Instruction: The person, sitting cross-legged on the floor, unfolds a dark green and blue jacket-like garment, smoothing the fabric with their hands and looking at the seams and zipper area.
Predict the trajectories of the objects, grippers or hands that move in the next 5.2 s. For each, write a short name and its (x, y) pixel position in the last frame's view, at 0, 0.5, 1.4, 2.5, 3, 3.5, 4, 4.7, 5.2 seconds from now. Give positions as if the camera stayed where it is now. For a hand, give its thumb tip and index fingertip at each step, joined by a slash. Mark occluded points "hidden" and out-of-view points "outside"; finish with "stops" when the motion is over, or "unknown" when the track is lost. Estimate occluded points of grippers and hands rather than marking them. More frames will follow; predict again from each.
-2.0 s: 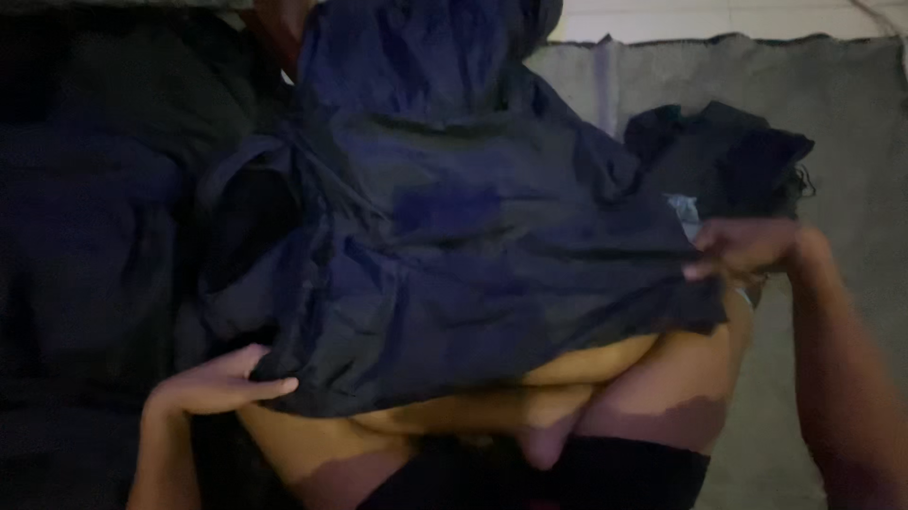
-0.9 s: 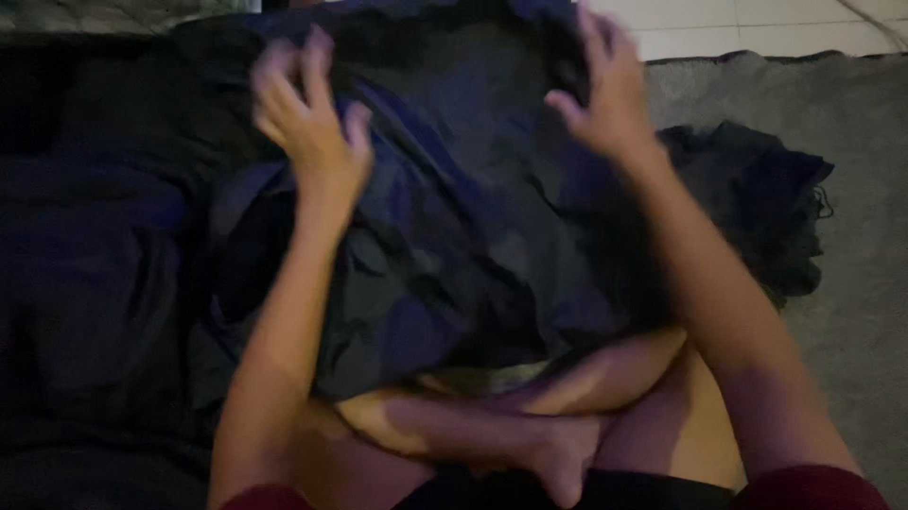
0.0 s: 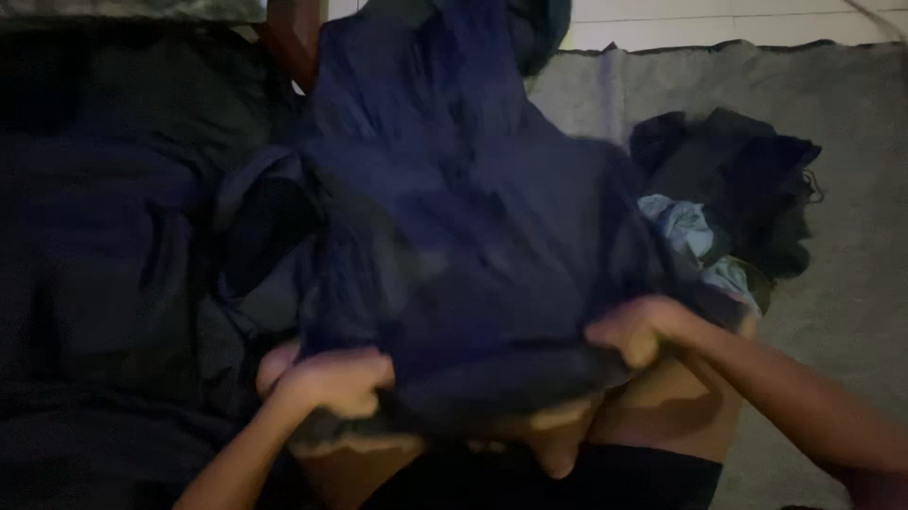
dark blue and green jacket-like garment: (475, 234) (476, 246) (472, 215) (476, 258) (475, 257) (465, 240) (475, 246) (481, 232) (485, 234)
left hand: (385, 415)/(384, 412) (408, 180)/(399, 141) (366, 312)/(345, 261) (381, 238)/(355, 207) (388, 194)/(319, 163) (339, 150)/(308, 90) (414, 212)/(380, 161) (450, 289)/(454, 202) (529, 137)/(485, 107)
right hand: (637, 375)/(609, 367) (533, 175)/(531, 130) (563, 260)/(568, 191) (519, 231)/(521, 178) (522, 152)/(517, 109) (537, 110)/(545, 35) (523, 184)/(537, 134) (535, 65)/(569, 8) (502, 171)/(484, 131)

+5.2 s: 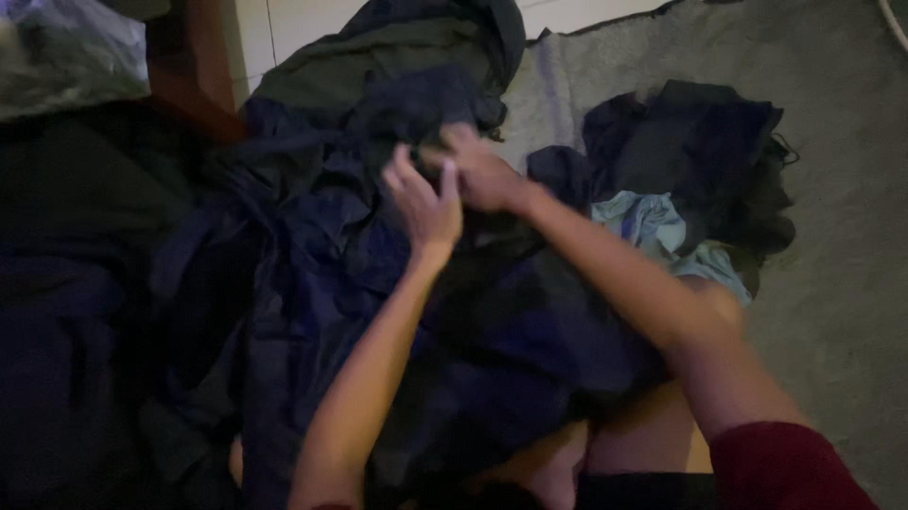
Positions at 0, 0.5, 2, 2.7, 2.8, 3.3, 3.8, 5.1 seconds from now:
dark blue and green jacket-like garment: (433, 269) (433, 257) (453, 246) (445, 246) (446, 247) (450, 250) (460, 243) (449, 286)
left hand: (455, 160)/(400, 137) (481, 105)/(441, 96) (489, 103)/(446, 104) (485, 117)/(470, 78) (465, 125)/(459, 118) (461, 124)/(457, 118) (350, 90)/(341, 64) (446, 465)/(460, 442)
right hand: (439, 196)/(410, 158) (476, 168)/(471, 154) (543, 144)/(554, 121) (474, 79)/(486, 90) (465, 92)/(495, 93) (507, 135)/(489, 104) (535, 63)/(524, 53) (546, 422)/(528, 414)

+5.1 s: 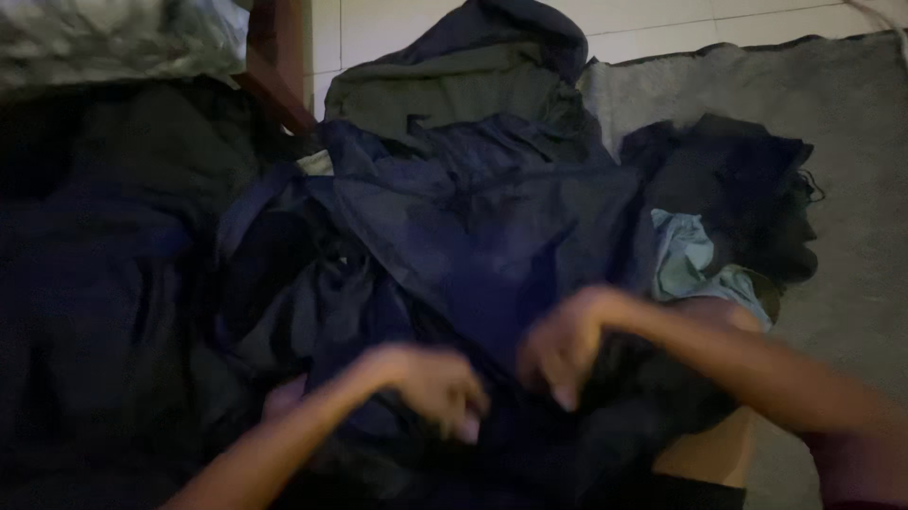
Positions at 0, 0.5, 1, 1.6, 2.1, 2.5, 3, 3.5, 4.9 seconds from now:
dark blue and green jacket-like garment: (490, 276) (490, 279) (492, 282) (498, 280) (503, 277) (505, 295) (497, 291) (489, 291) (514, 284)
left hand: (472, 442)/(482, 427) (430, 238)/(423, 217) (412, 174)/(385, 130) (398, 161)/(376, 128) (408, 167)/(422, 164) (461, 228)/(450, 215) (451, 176)/(463, 171) (351, 170)/(319, 168) (565, 194)/(556, 193)
right hand: (573, 407)/(553, 403) (532, 239)/(525, 225) (523, 163)/(533, 119) (536, 144)/(543, 92) (587, 156)/(580, 142) (490, 242)/(505, 233) (423, 219)/(418, 214) (481, 188)/(494, 181) (592, 199)/(592, 192)

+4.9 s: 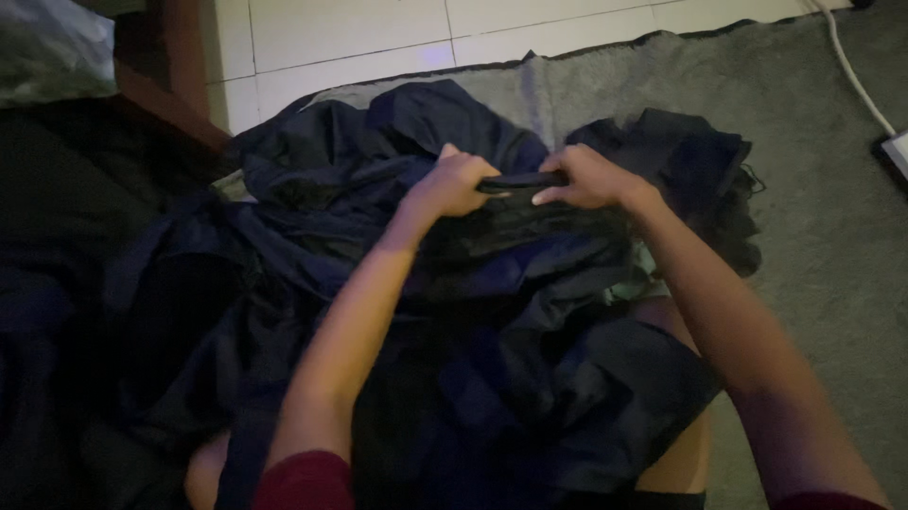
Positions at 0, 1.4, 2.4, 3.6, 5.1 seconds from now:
dark blue and green jacket-like garment: (461, 305) (443, 300) (441, 274) (433, 287) (455, 282)
left hand: (507, 205)/(498, 204) (355, 200)/(349, 169) (285, 120)/(269, 107) (237, 112)/(237, 107) (374, 304)/(309, 209)
right hand: (535, 208)/(536, 200) (463, 179)/(461, 149) (513, 74)/(529, 49) (554, 81)/(555, 86) (503, 240)/(492, 158)

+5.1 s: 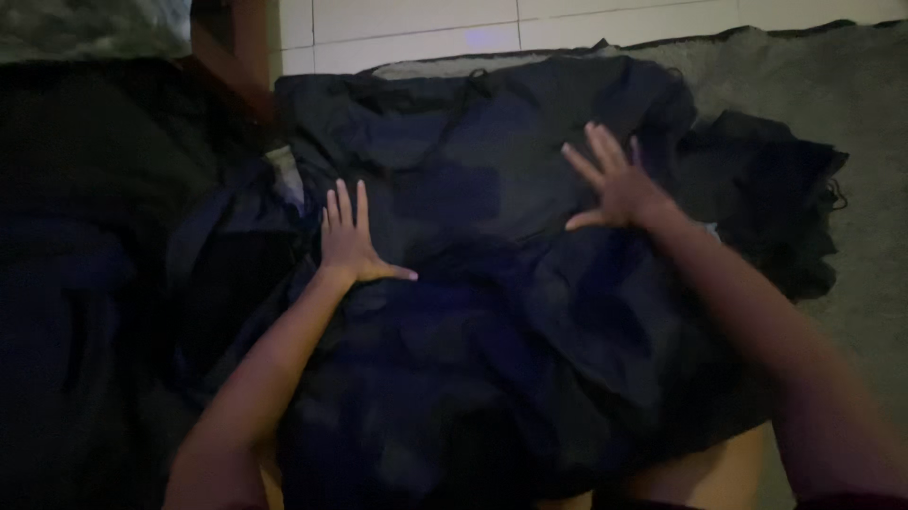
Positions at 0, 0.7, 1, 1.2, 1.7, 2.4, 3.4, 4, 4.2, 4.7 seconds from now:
dark blue and green jacket-like garment: (504, 276) (510, 266) (512, 256) (504, 254) (508, 269) (504, 278) (504, 260) (492, 231) stops
left hand: (418, 291)/(361, 188) (440, 187)/(383, 115) (458, 71)/(446, 104) (476, 68)/(437, 15) (446, 251)/(421, 159) (439, 422)/(436, 316) (392, 506)/(412, 390) (286, 344)/(312, 314) (221, 369)/(256, 337) (340, 362)/(324, 304)
right hand: (558, 237)/(555, 150) (551, 178)/(576, 115) (540, 212)/(566, 124) (550, 186)/(566, 103) (561, 243)/(546, 158) (531, 342)/(506, 278) (605, 464)/(539, 370) (603, 319)/(606, 292) (713, 292)/(674, 273) (636, 290)/(624, 259)

